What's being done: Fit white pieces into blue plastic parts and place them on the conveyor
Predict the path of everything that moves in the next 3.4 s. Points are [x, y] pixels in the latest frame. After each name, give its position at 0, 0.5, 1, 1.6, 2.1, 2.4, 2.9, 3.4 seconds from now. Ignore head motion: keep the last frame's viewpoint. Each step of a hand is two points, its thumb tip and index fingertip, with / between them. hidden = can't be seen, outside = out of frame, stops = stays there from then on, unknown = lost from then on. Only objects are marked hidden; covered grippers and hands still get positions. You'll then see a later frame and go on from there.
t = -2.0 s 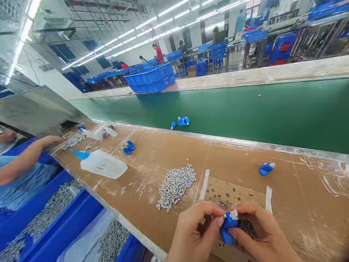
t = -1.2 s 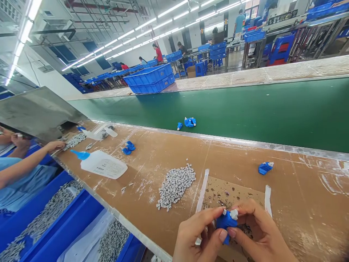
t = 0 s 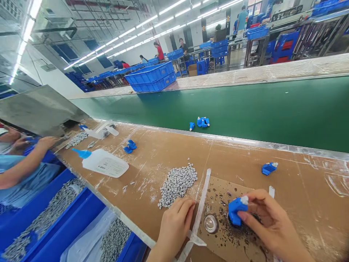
blue plastic part with white tip: [237, 210] [285, 182] [257, 190] [248, 195] [238, 216] [232, 228] [232, 227] [228, 223]
left hand: [188, 205]/[196, 204] [191, 207]/[195, 210] [194, 214]/[198, 220] [200, 219]/[205, 226] [202, 217]/[210, 221] [222, 224]/[231, 226] [220, 224]/[230, 228] [224, 232]/[225, 214]
right hand: [243, 206]/[242, 200] [282, 182]/[294, 176] [255, 190]/[260, 183] [250, 194]/[252, 188] [247, 213]/[242, 204] [240, 228]/[232, 215] [231, 226]/[229, 216] [235, 224]/[231, 215]

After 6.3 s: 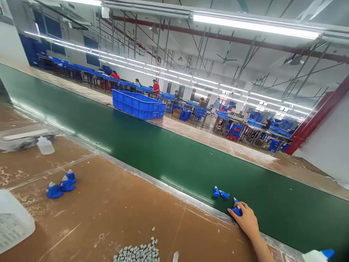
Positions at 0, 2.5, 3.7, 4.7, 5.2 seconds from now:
bunch of blue plastic parts: [237, 209] [202, 239] stops

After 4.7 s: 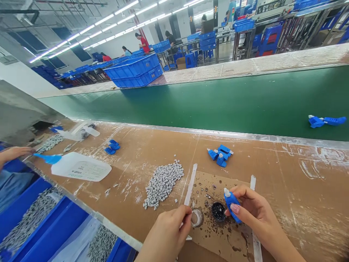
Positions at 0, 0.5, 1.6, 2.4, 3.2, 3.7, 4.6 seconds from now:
blue plastic part with white tip: [233, 205] [231, 205] [219, 235] [217, 230] [250, 177] [257, 167] [257, 167]
blue plastic part with white tip: [221, 161] [221, 161] [221, 161] [221, 161] [221, 161] [221, 161] [240, 177]
left hand: [184, 213]/[191, 218] [183, 214]/[191, 219] [207, 221]/[215, 225] unknown

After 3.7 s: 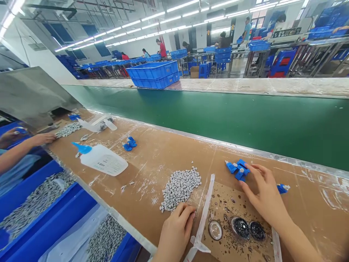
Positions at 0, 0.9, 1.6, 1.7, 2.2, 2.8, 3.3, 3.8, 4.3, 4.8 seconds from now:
blue plastic part with white tip: [240, 174] [262, 198] [259, 206] [257, 207] [257, 210] [255, 213] [254, 215] [249, 246] [250, 251] [253, 253]
left hand: [189, 213]/[196, 213] [189, 209]/[194, 210] [193, 212]/[196, 216] [197, 216]/[199, 222] [204, 228]/[209, 236] [204, 228]/[209, 235] [206, 225]/[211, 231] [240, 239]/[250, 242] [240, 240]/[250, 245] [242, 245]/[253, 248]
right hand: [245, 179]/[243, 169] [264, 201]/[261, 193] [260, 204]/[258, 200] [257, 205]/[256, 200] [259, 208]/[254, 203] [258, 209]/[255, 206] [257, 213]/[250, 206] [250, 246]/[246, 235] [253, 250]/[253, 238] [260, 256]/[257, 241]

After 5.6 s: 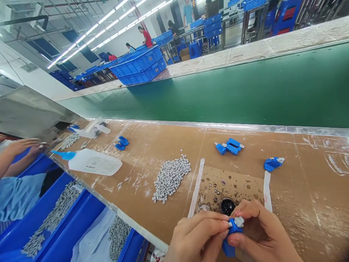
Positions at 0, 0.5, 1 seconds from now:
left hand: [221, 228]/[230, 230] [222, 238]/[233, 223] [223, 236]/[234, 222]
right hand: [234, 232]/[237, 223] [236, 230]/[237, 214] [230, 228]/[232, 225]

